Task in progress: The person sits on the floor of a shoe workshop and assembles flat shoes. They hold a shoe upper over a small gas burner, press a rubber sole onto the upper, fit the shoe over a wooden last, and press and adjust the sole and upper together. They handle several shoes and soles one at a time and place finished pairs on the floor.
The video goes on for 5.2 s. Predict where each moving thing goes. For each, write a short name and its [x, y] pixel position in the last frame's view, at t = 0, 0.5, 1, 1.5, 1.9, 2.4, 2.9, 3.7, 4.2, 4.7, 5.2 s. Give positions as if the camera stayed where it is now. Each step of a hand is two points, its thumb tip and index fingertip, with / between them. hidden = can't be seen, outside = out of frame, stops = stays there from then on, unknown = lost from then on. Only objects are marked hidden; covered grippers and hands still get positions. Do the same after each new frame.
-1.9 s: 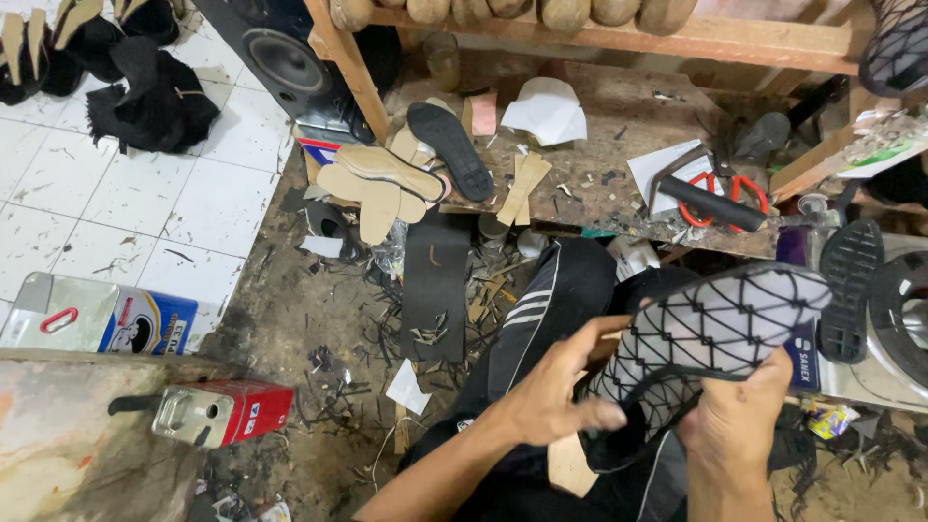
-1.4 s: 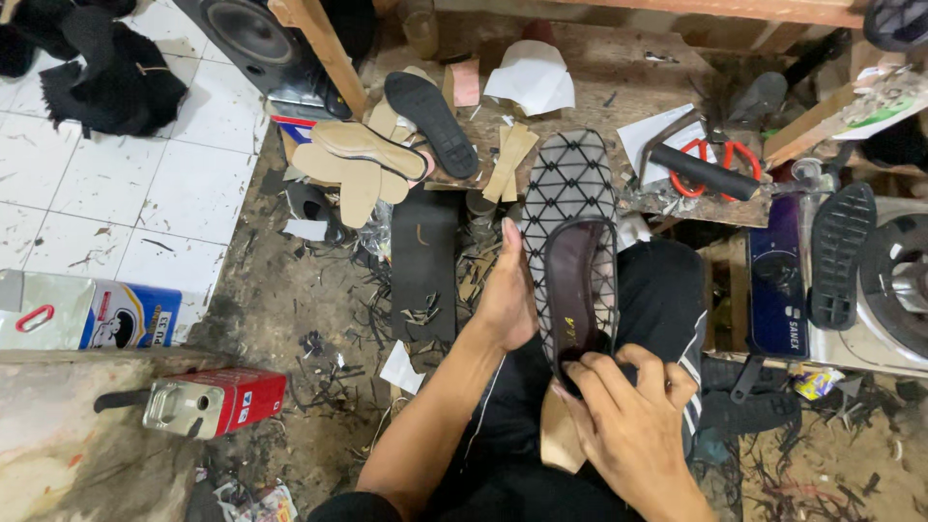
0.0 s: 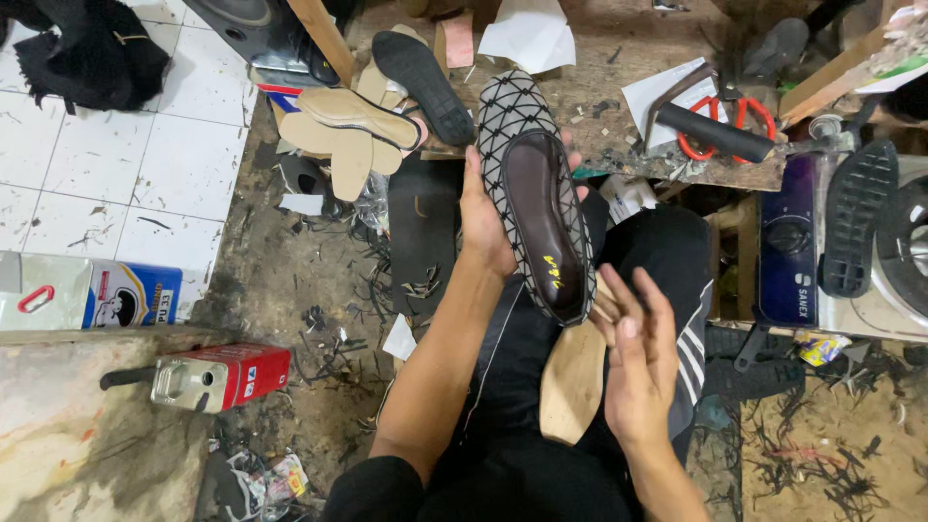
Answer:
grey flat shoe with black triangle pattern: [534, 200] [540, 212] [536, 198] [532, 194] [528, 186] [561, 183] [557, 199] [592, 111] [592, 111] [591, 114] [659, 97]
pale wooden shoe last: [574, 374] [574, 374] [574, 374] [574, 374] [574, 374] [574, 374] [574, 374] [575, 342] [649, 371] hidden hidden
left hand: [466, 142]/[557, 126] [490, 187]/[551, 183] [487, 174]/[544, 171] [489, 171]/[542, 169] [471, 165]/[548, 155] [480, 159]/[545, 142] [507, 107]/[586, 111] [561, 277]/[579, 285] [561, 279]/[550, 264] [548, 185]/[575, 175] [565, 201]/[589, 190]
right hand: [617, 322]/[623, 274] [607, 307]/[588, 270] [598, 311]/[578, 290] [591, 311]/[572, 292] [590, 309]/[573, 287] [564, 323]/[573, 266] [570, 321]/[572, 277] [584, 254]/[619, 213] [661, 350]/[719, 291] [670, 411]/[693, 385] [655, 412]/[663, 397]

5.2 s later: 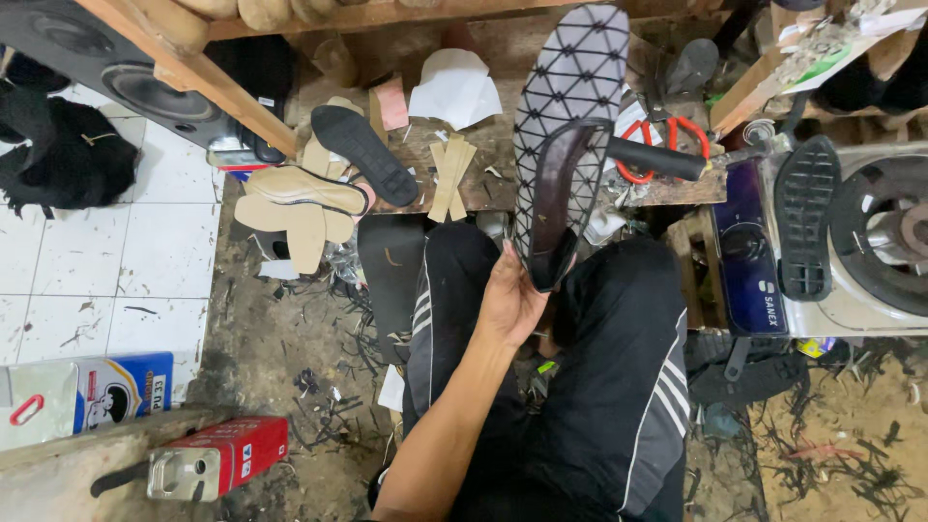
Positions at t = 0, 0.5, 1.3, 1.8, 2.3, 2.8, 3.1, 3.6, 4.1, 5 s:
grey flat shoe with black triangle pattern: [566, 148] [708, 160] [562, 184] [633, 197] [565, 196] [582, 208] [608, 210] [586, 204] [567, 200] [520, 169]
left hand: [510, 248]/[532, 232] [535, 268]/[566, 241] [503, 258]/[573, 247] [514, 295]/[563, 276] [509, 285]/[564, 267] [508, 280]/[556, 270] [514, 279]/[558, 271] [510, 269]/[556, 270] [505, 261]/[548, 256] [532, 317]/[539, 312]
right hand: [653, 433]/[660, 414] [659, 370]/[703, 334] [626, 363]/[651, 327] [601, 344]/[634, 374] [606, 364]/[633, 331] [552, 416]/[553, 385] [555, 408]/[555, 389] [544, 387]/[550, 370] [537, 386]/[542, 369] [631, 240]/[658, 205]

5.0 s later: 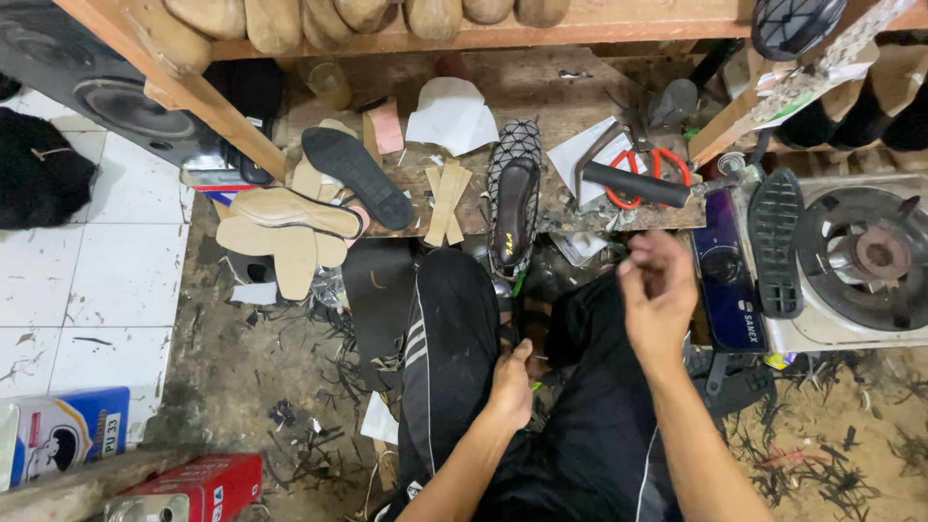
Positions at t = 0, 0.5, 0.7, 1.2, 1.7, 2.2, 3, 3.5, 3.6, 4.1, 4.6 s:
grey flat shoe with black triangle pattern: [795, 25] outside [829, 6] [597, 410] [591, 405] [570, 415] [552, 404] [552, 402] [554, 400] [559, 409] [619, 423]
pale wooden shoe last: hidden hidden hidden [565, 384] [558, 381] hidden hidden hidden hidden hidden [555, 418]
left hand: [524, 339]/[530, 334] [527, 332]/[542, 334] [533, 328]/[548, 329] [527, 314]/[542, 316] [533, 314]/[548, 317] [543, 320]/[542, 312] [536, 298]/[538, 291] [533, 299]/[540, 304] [534, 299]/[540, 304] [554, 299]/[569, 304] [583, 320]/[619, 325]
right hand: [627, 265]/[652, 232] [756, 17]/outside [891, 86]/[900, 55] [600, 332]/[615, 310] [593, 328]/[600, 316] [578, 312]/[569, 318] [543, 309]/[537, 314] [545, 312]/[543, 321] [547, 313]/[544, 321] [575, 321]/[553, 337] [635, 445]/[635, 416]

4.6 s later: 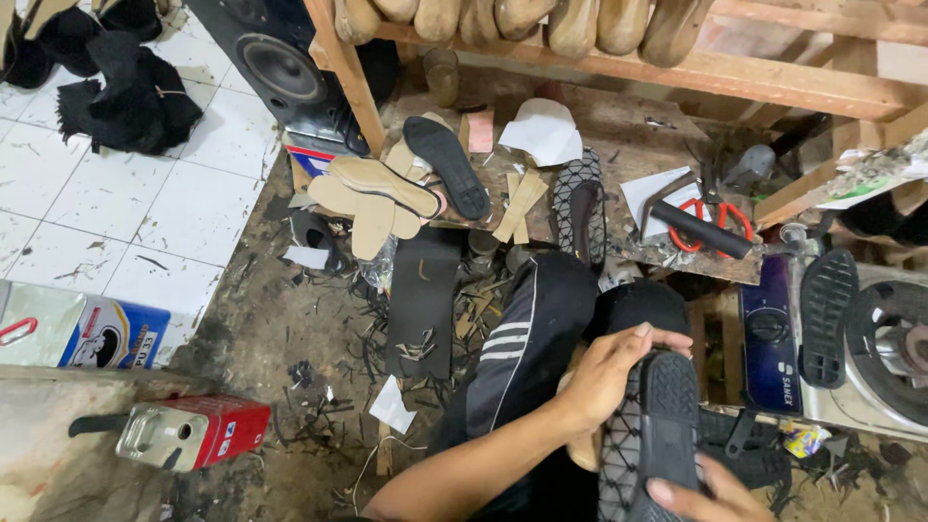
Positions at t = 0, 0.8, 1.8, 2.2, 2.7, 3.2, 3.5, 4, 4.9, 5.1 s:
grey flat shoe with black triangle pattern: [650, 442] [510, 318] [546, 370] [551, 376] [542, 388] [554, 305] [562, 283] [610, 308] [651, 350] [662, 357]
pale wooden shoe last: [583, 428] [555, 431] [596, 455] [613, 464] [650, 478] hidden hidden hidden hidden hidden
left hand: [640, 331]/[672, 345] [470, 291]/[539, 302] [531, 342]/[569, 355] [530, 345]/[569, 358] [517, 353]/[570, 381] [506, 274]/[580, 287] [517, 253]/[591, 262] [559, 266]/[633, 281] [620, 397]/[608, 387] [626, 388]/[625, 373]
right hand: [653, 478]/[655, 454] [541, 414]/[567, 349] [579, 433]/[637, 371] [586, 438]/[630, 365] [641, 440]/[682, 369] outside/[712, 512] outside/[684, 521] [600, 467]/[632, 427] [631, 359]/[655, 336] [646, 355]/[669, 336]

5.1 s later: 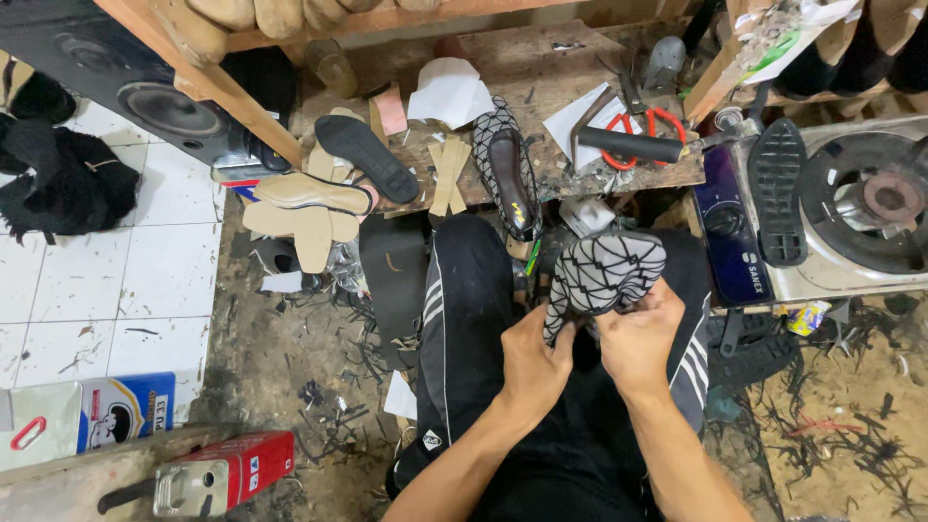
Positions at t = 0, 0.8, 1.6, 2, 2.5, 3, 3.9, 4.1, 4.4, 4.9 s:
grey flat shoe with black triangle pattern: [505, 170] [505, 170] [505, 170] [505, 170] [505, 170] [505, 170] [524, 181] [523, 204] [414, 251] [422, 255]
grey flat shoe with black triangle pattern: [602, 283] [624, 339] [558, 269] [522, 260] [490, 246] [439, 270] [455, 306] [456, 377] stops
left hand: [576, 322]/[573, 309] [575, 352]/[587, 321] [507, 280]/[551, 252] [469, 222]/[556, 219] [440, 214]/[520, 200] [402, 250]/[447, 238] [441, 290]/[424, 264] [422, 282]/[411, 254] [374, 267]/[424, 236] [375, 267]/[454, 249]
right hand: [585, 285]/[602, 261] [610, 334]/[620, 303] [589, 319]/[629, 247] [541, 382]/[545, 362] [529, 372]/[536, 333] [535, 320]/[540, 274] [543, 261]/[561, 252] [543, 303]/[561, 296] [467, 370]/[474, 343] [501, 356]/[519, 287]

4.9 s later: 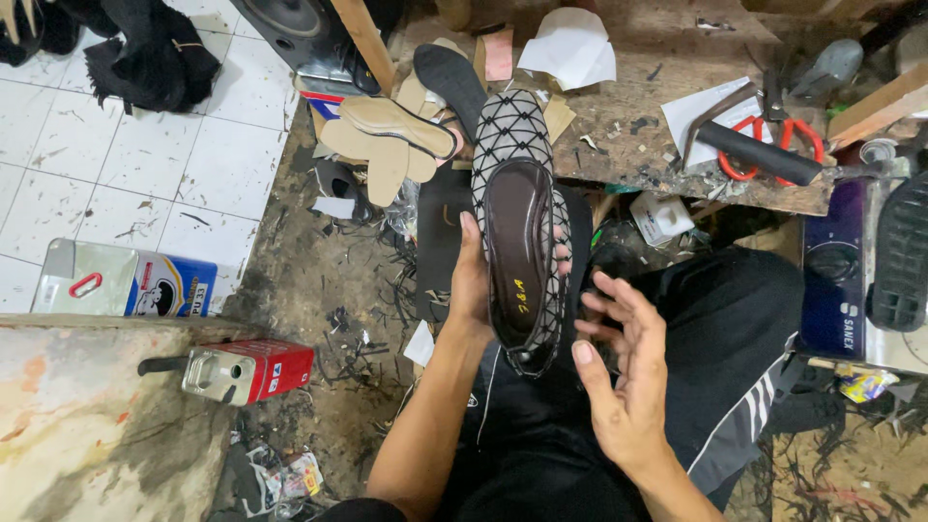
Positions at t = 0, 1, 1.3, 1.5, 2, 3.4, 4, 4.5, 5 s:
grey flat shoe with black triangle pattern: [515, 218] [494, 210] [514, 217] [523, 234] [547, 240] [563, 245] [512, 217] [470, 197] [445, 200]
grey flat shoe with black triangle pattern: [551, 312] [551, 312] [551, 312] [551, 312] [551, 312] [551, 312] [551, 312] [544, 302] [612, 265]
left hand: [458, 218]/[543, 220] [438, 229]/[523, 223] [461, 235]/[545, 228] [455, 215]/[530, 195] [475, 195]/[523, 174] [483, 224]/[558, 209] [465, 224]/[530, 209] [435, 223]/[460, 210] [421, 230]/[442, 220]
right hand: [577, 344]/[616, 279] [526, 377]/[550, 320] [536, 365]/[556, 328] [546, 362]/[553, 345] [586, 344]/[603, 342] [568, 371]/[611, 293] [602, 344]/[626, 291] [534, 380]/[545, 358] [618, 368]/[627, 337]

